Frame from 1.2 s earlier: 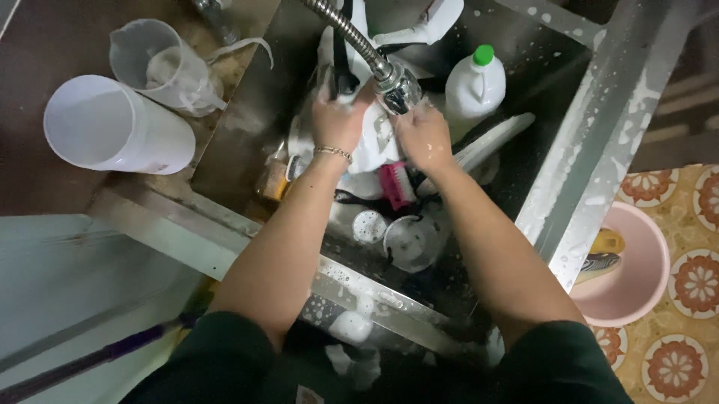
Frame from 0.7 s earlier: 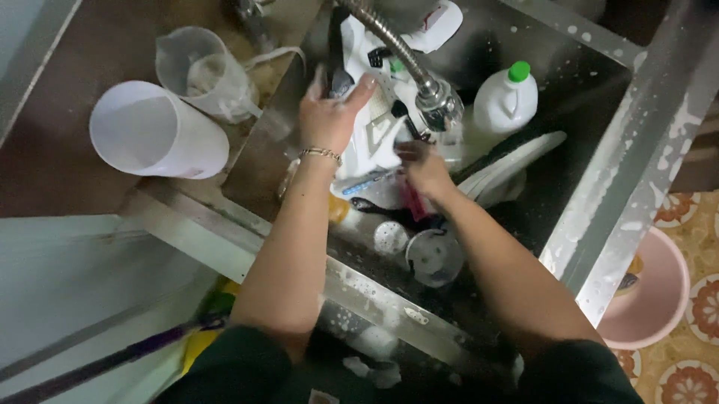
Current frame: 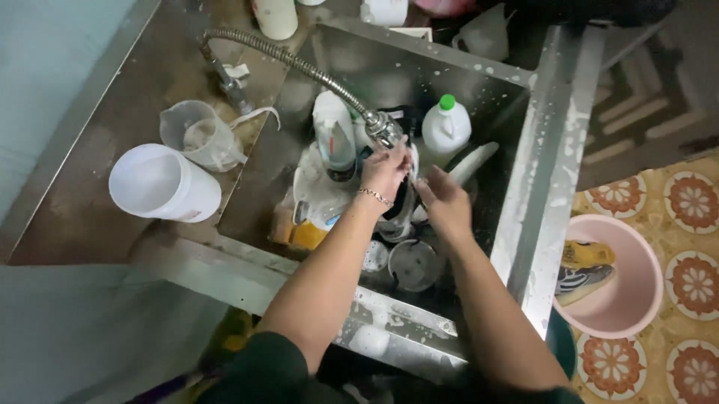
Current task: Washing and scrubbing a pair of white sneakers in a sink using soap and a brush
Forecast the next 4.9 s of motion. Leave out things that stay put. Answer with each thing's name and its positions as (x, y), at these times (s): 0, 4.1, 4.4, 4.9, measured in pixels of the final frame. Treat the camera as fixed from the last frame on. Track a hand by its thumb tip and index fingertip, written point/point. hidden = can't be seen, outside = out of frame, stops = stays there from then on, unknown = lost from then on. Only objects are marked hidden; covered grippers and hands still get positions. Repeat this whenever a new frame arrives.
white sneaker with black trim: (395, 180) (379, 173) stops

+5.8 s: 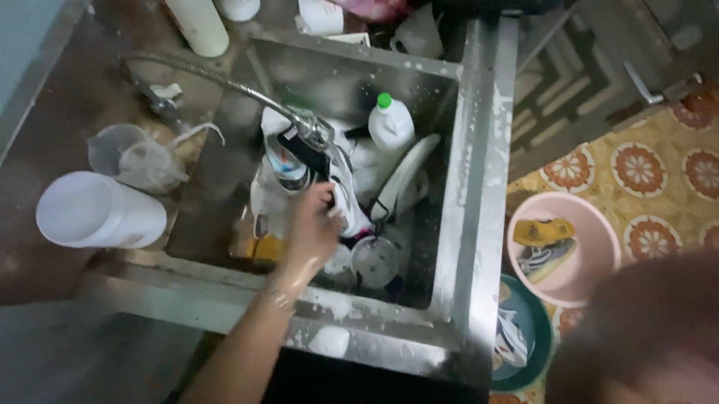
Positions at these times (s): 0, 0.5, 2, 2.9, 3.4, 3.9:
white sneaker with black trim: (331, 180) (340, 167) (380, 125) (361, 126) (377, 132) (300, 213)
left hand: (344, 217)/(330, 192) (342, 172)/(335, 183) (368, 158)/(363, 164) (350, 154)/(326, 155) (309, 142)/(317, 148) (241, 213)/(278, 196)
right hand: (428, 207)/(438, 203) (367, 173)/(378, 179) (359, 143)/(400, 129) (357, 154)/(402, 117) (385, 141)/(403, 122) (326, 215)/(310, 231)

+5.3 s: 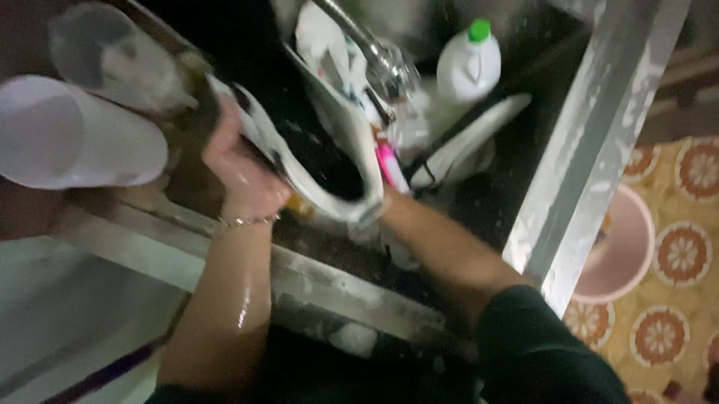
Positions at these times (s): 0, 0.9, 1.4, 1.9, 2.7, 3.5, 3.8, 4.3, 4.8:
white sneaker with black trim: (298, 123) (327, 143) (343, 170) (366, 176) (372, 170) (377, 185) (376, 189) (378, 191) (367, 178)
black-handled scrub brush: hidden (424, 248) (433, 224) (419, 225) (428, 225) (407, 276) (407, 272) (392, 272) (411, 238)
left hand: (225, 97)/(254, 78) (277, 116)/(283, 96) (303, 138)/(316, 123) (341, 139)/(347, 127) (350, 142)/(357, 125) (365, 142)/(367, 132) (377, 155)/(367, 148) (373, 155)/(361, 145) (356, 137)/(355, 145)
right hand: (347, 136)/(361, 125) (428, 243)/(427, 241) (439, 238)/(440, 216) (423, 227)/(423, 211) (419, 235)/(432, 225) (395, 281)/(391, 281) (397, 256)/(399, 253) (392, 279)/(381, 281) (416, 260)/(419, 243)

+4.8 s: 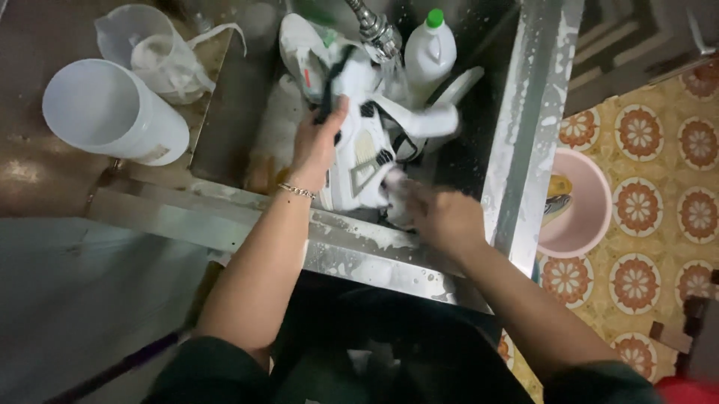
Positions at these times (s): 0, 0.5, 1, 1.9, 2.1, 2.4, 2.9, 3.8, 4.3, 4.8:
white sneaker with black trim: (359, 132) (348, 79) (350, 80) (348, 77) (354, 77) (355, 83) (354, 85) (404, 69) (421, 64) (430, 65)
black-handled scrub brush: (402, 187) (348, 164) (348, 164) (348, 164) (348, 164) (348, 164) (348, 164) hidden hidden hidden
left hand: (348, 91)/(344, 110) (328, 23)/(305, 57) (352, 15)/(306, 26) outside/(312, 42) outside/(319, 49) (333, 5)/(312, 53) (337, 11)/(313, 42) (368, 71)/(366, 77) (401, 94)/(394, 97) (420, 73)/(394, 101)
right hand: (410, 200)/(410, 189) (388, 121)/(392, 104) (369, 85)/(370, 98) (354, 92)/(375, 102) (352, 82)/(368, 88) (356, 89)/(370, 97) (356, 88)/(370, 105) (442, 37)/(391, 68) (407, 73)/(420, 74) (419, 75)/(431, 77)

